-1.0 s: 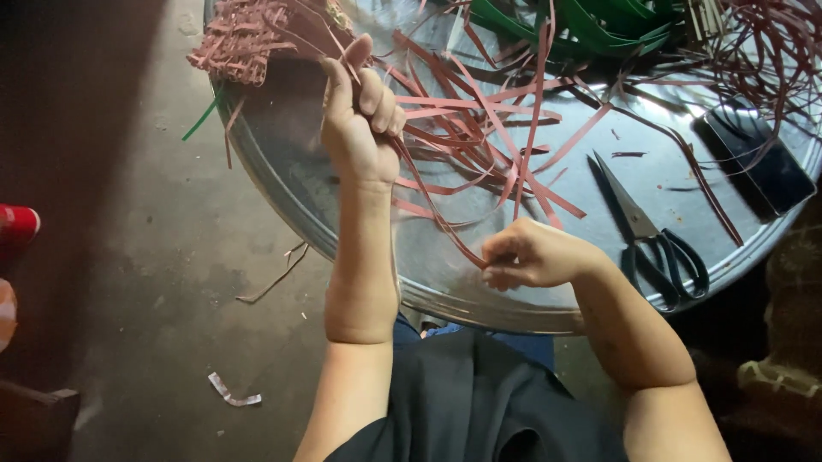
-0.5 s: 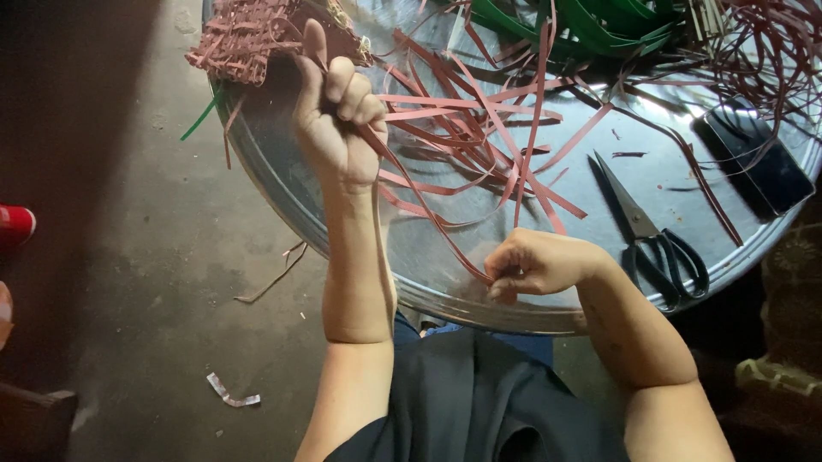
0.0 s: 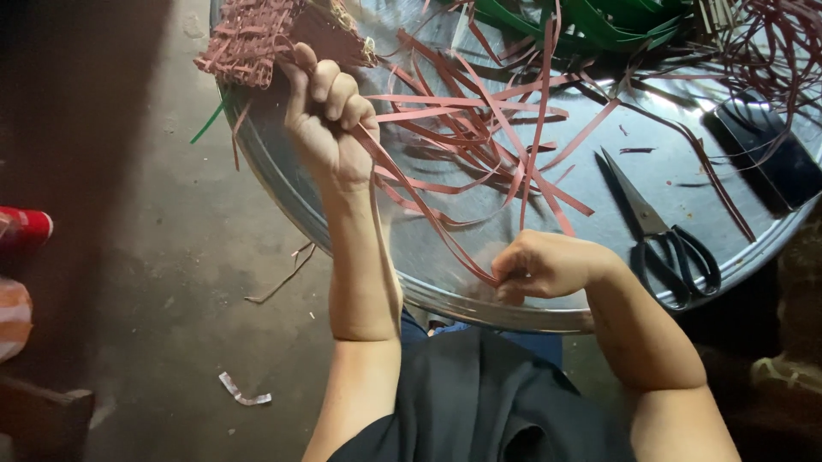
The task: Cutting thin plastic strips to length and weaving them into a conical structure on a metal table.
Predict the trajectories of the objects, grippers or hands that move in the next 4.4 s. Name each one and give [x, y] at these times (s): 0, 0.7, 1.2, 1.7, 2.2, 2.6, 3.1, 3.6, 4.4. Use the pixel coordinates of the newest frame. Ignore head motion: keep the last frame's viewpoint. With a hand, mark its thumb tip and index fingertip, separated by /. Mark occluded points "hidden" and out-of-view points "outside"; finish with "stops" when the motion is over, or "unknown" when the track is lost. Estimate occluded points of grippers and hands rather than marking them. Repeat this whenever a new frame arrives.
black-handled scissors: [656, 232] [656, 232] [656, 232] [663, 236] [682, 275] [587, 310] [589, 320] [586, 310] [628, 282]
pair of long pink plastic strips: [389, 163] [427, 187] [489, 207] [489, 257] [480, 233] [465, 239] [464, 242] stops
left hand: [286, 68]/[304, 45] [360, 66]/[372, 56] [479, 100]/[496, 117] [591, 197]/[599, 215] [546, 139]/[554, 163] [556, 186]/[555, 207] [558, 210]/[554, 226] [579, 238]/[569, 254] [566, 182]/[566, 203]
right hand: [497, 300]/[511, 298] [501, 338]/[506, 345] [553, 381]/[544, 355] [678, 284]/[688, 257] [640, 302]/[645, 290] [586, 337]/[548, 332] [611, 371]/[563, 338] [574, 333]/[538, 317] [602, 324]/[607, 291]

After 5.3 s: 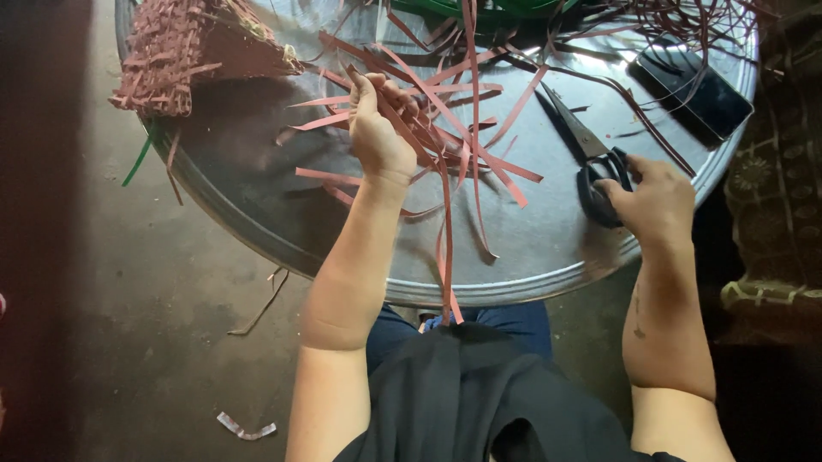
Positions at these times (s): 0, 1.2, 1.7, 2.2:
pair of long pink plastic strips: [439, 169] [459, 137] [474, 136] [474, 136]
left hand: [357, 78]/[382, 82] [326, 69]/[322, 49] outside unknown
right hand: [599, 178]/[628, 155] [477, 132]/[474, 95] [504, 88]/[518, 62] [504, 97]/[516, 73]

